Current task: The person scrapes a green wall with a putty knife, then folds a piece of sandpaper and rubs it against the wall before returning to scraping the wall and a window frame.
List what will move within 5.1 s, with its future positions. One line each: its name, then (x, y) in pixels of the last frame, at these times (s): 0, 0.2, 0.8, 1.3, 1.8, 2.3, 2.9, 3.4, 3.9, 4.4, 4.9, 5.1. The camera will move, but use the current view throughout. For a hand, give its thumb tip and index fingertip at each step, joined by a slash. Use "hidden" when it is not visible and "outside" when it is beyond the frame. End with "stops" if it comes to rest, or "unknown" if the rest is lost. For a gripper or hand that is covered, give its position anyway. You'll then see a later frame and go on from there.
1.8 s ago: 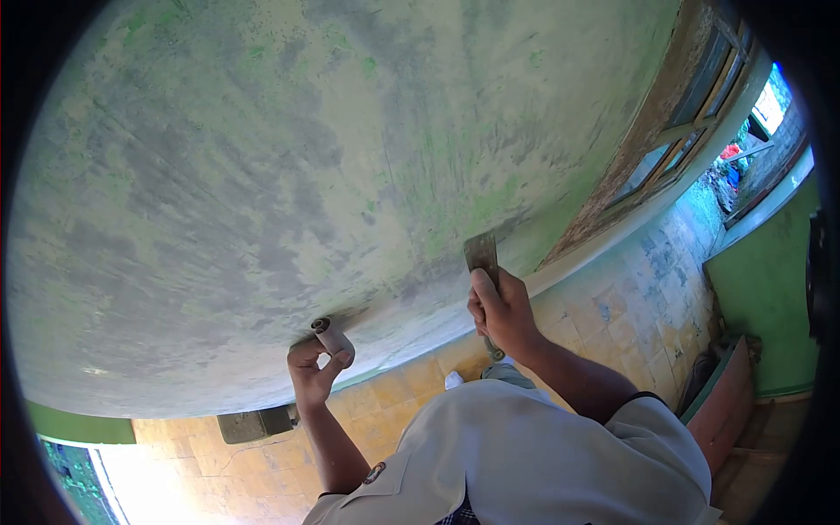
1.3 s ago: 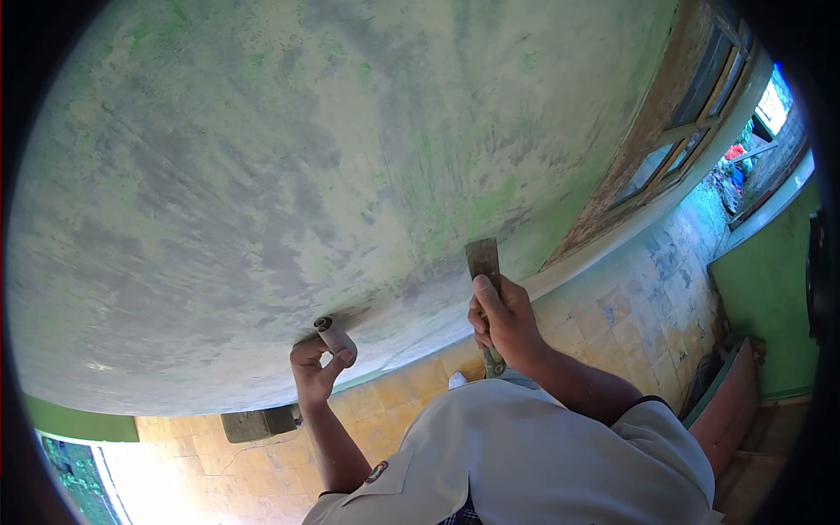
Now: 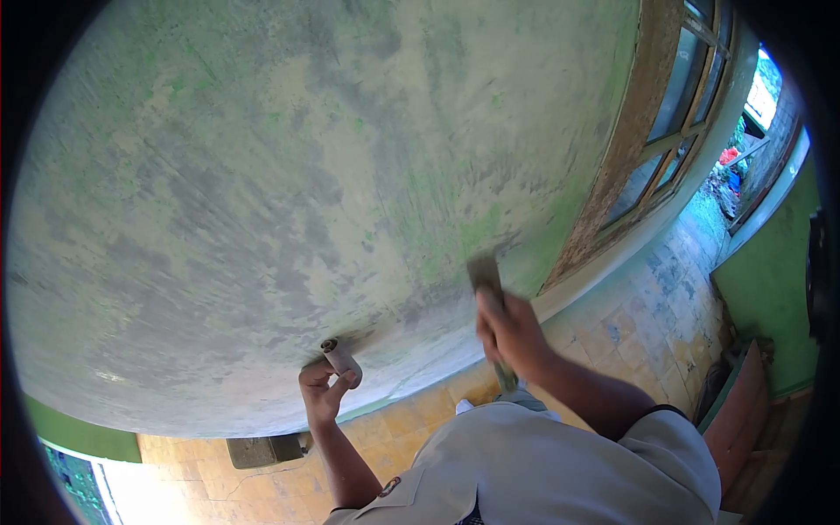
putty knife with green handle: (493, 318) (496, 321) (518, 351) (657, 328) (714, 327) (734, 294) (753, 277) (744, 245) (732, 220) (718, 206) (718, 203) (723, 199)
curled piece of sandpaper: (341, 360) (342, 359) (402, 366) (632, 323) (702, 326) (721, 289) (744, 269) (736, 247) (725, 223) (714, 217) (723, 214) (727, 210)
left hand: (351, 373)/(347, 370) (353, 375)/(349, 372) (409, 380)/(408, 379) (631, 343)/(629, 335) (703, 322)/(700, 321) (717, 287)/(715, 283) (742, 259)/(739, 257) (734, 244)/(730, 241) (723, 221)/(719, 218) (712, 221)/(706, 220) (727, 203)/(721, 204) (728, 199)/(723, 200)
right hand: (482, 296)/(486, 323) (487, 303)/(491, 331) (505, 333)/(509, 353) (648, 347)/(642, 342) (708, 340)/(702, 328) (732, 302)/(726, 295) (752, 281)/(747, 277) (745, 252)/(740, 249) (732, 228)/(729, 225) (721, 216)/(720, 214) (724, 212)/(721, 210) (726, 209)/(724, 208)

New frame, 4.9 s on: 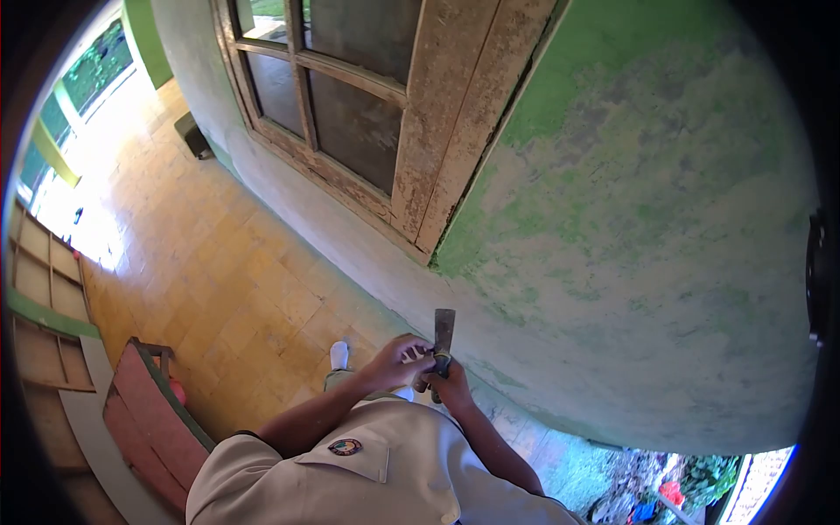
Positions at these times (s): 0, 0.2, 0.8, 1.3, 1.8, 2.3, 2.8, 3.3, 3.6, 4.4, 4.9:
putty knife with green handle: (442, 356) (445, 358) (480, 350) (411, 316) (422, 318) (427, 296) (424, 300) (415, 308) (426, 283) (408, 299) (414, 296)
curled piece of sandpaper: (421, 371) (428, 377) (451, 393) (476, 393) (491, 397) (491, 396) (494, 391) (494, 388) (492, 390) (494, 391) (488, 389)
left hand: (432, 363)/(429, 352) (445, 369)/(439, 353) (481, 360)/(482, 347) (419, 308)/(420, 318) (433, 304)/(431, 323) (442, 278)/(431, 304) (443, 282)/(430, 308) (434, 287)/(421, 313) (445, 266)/(430, 293) (430, 281)/(415, 305) (433, 282)/(417, 306)
right hand: (426, 374)/(429, 366) (430, 373)/(430, 367) (457, 392)/(454, 384) (481, 393)/(480, 387) (497, 400)/(496, 394) (497, 397)/(497, 391) (501, 392)/(500, 386) stops

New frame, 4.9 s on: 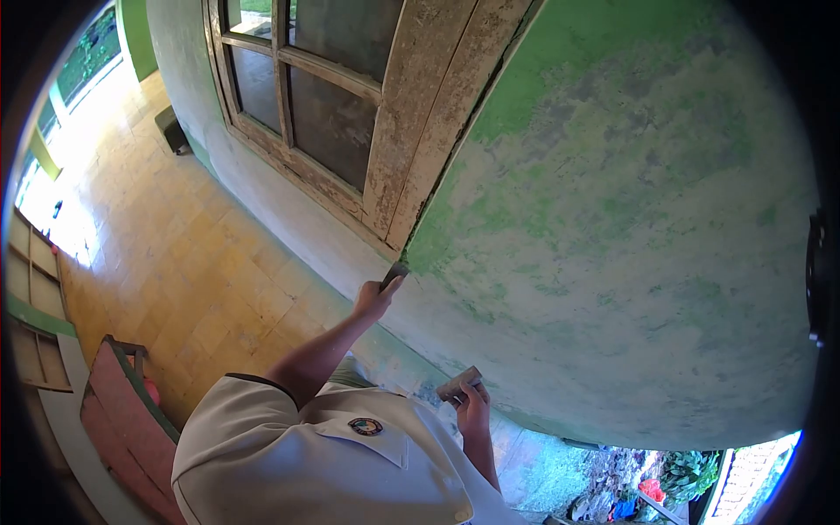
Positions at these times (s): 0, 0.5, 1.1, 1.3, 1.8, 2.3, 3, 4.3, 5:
putty knife with green handle: (383, 291) (384, 291) (374, 342) (362, 354) (258, 321) (152, 303) (96, 243) (79, 164) (85, 130)
curled piece of sandpaper: (458, 385) (454, 383) (436, 385) (418, 377) (274, 315) (154, 279) (104, 219) (90, 147) (95, 119)
left hand: (402, 278)/(386, 302) (401, 281)/(386, 305) (382, 314)/(381, 348) (374, 332)/(376, 356) (261, 305)/(277, 308) (151, 286)/(159, 284) (94, 232)/(101, 231) (81, 158)/(82, 158) (88, 125)/(88, 126)
right hand: (465, 385)/(465, 378) (462, 383)/(461, 377) (446, 382)/(444, 379) (429, 374)/(427, 370) (280, 305)/(277, 292) (156, 268)/(156, 268) (106, 206)/(105, 215) (92, 138)/(93, 142) (98, 113)/(99, 114)

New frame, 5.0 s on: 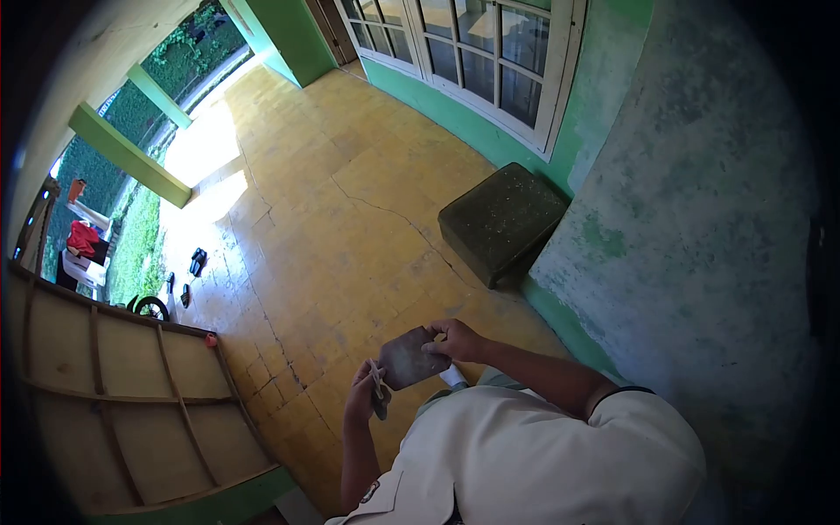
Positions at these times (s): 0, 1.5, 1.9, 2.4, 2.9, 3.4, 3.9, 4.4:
putty knife with green handle: (378, 390) (394, 120) (361, 104) (397, 78) (462, 51) (496, 62) (558, 48) (566, 37)
curled piece of sandpaper: (413, 357) (416, 109) (383, 86) (415, 71) (474, 45) (493, 40) outside outside
left hand: (381, 369)/(378, 368) (403, 114)/(412, 115) (362, 86)/(376, 95) (409, 72)/(414, 72) (469, 46)/(470, 49) (486, 37)/(490, 43) outside outside
right hand: (425, 348)/(426, 343) (427, 106)/(424, 110) (389, 83)/(385, 87) (420, 73)/(422, 79) (454, 62)/(465, 56) (490, 68)/(498, 67) (554, 46)/(556, 49) (568, 35)/(564, 38)

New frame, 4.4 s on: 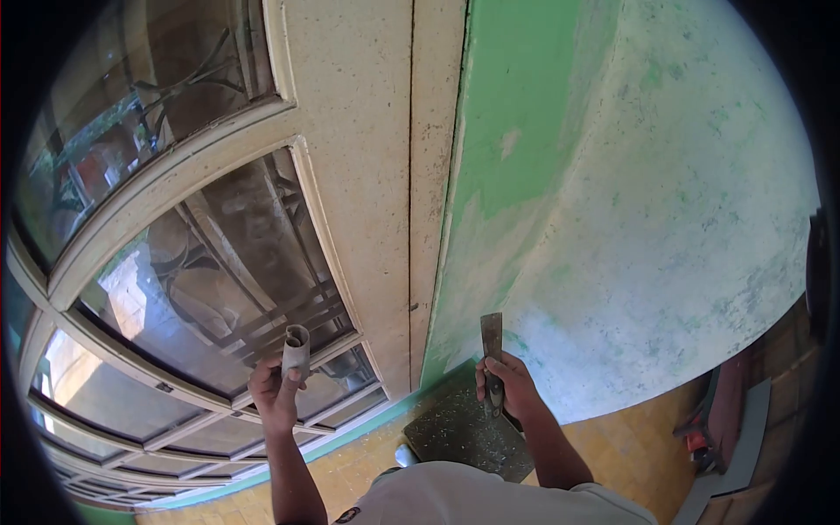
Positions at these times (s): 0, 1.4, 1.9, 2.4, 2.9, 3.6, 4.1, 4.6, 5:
putty knife with green handle: (492, 365) (483, 289) (482, 263) (490, 287) (484, 303) (480, 268) (486, 280) (489, 290) (467, 261)
curled piece of sandpaper: (295, 354) (304, 351) (306, 352) (306, 353) (310, 348) (329, 348) (333, 349) stops
left hand: (296, 369)/(290, 359) (300, 362)/(299, 357) (302, 366)/(300, 360) (299, 365)/(298, 359) (304, 360)/(304, 355) (327, 366)/(319, 358) unknown
right hand: (492, 358)/(481, 367) (471, 264)/(474, 291) (478, 239)/(480, 269) (481, 260)/(484, 290) (474, 272)/(480, 301) (471, 239)/(471, 270) (477, 250)/(477, 281) (480, 258)/(483, 288) (460, 235)/(460, 260)

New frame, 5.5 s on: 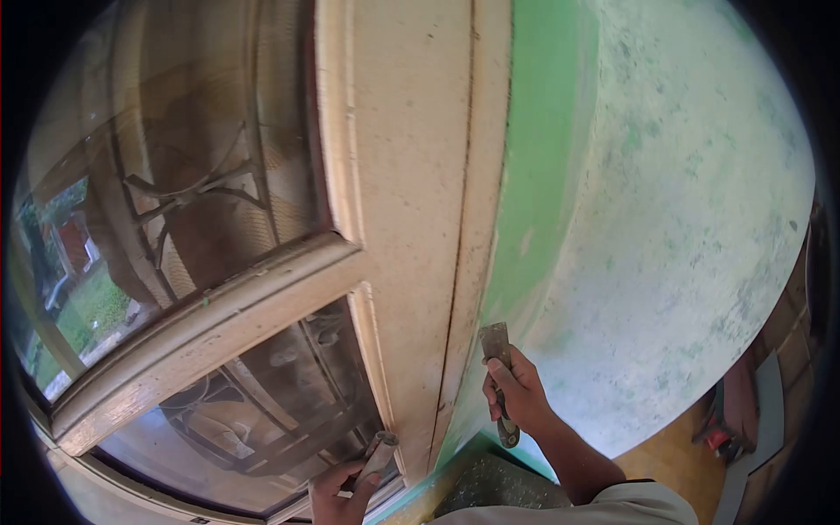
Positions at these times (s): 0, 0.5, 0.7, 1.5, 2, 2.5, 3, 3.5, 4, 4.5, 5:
putty knife with green handle: (501, 383) (500, 375) (488, 416) (485, 481) (564, 404) (654, 324) (600, 262) (607, 264) (571, 266) (623, 252) (619, 258)
right hand: (494, 362)/(490, 369) (489, 366)/(490, 360) (488, 424)/(482, 400) (481, 497)/(474, 470) (575, 398)/(584, 381) (700, 320)/(672, 321) (647, 246)/(626, 259) (655, 250)/(639, 263) (622, 240)/(606, 257) (675, 244)/(657, 254) (649, 243)/(635, 255)

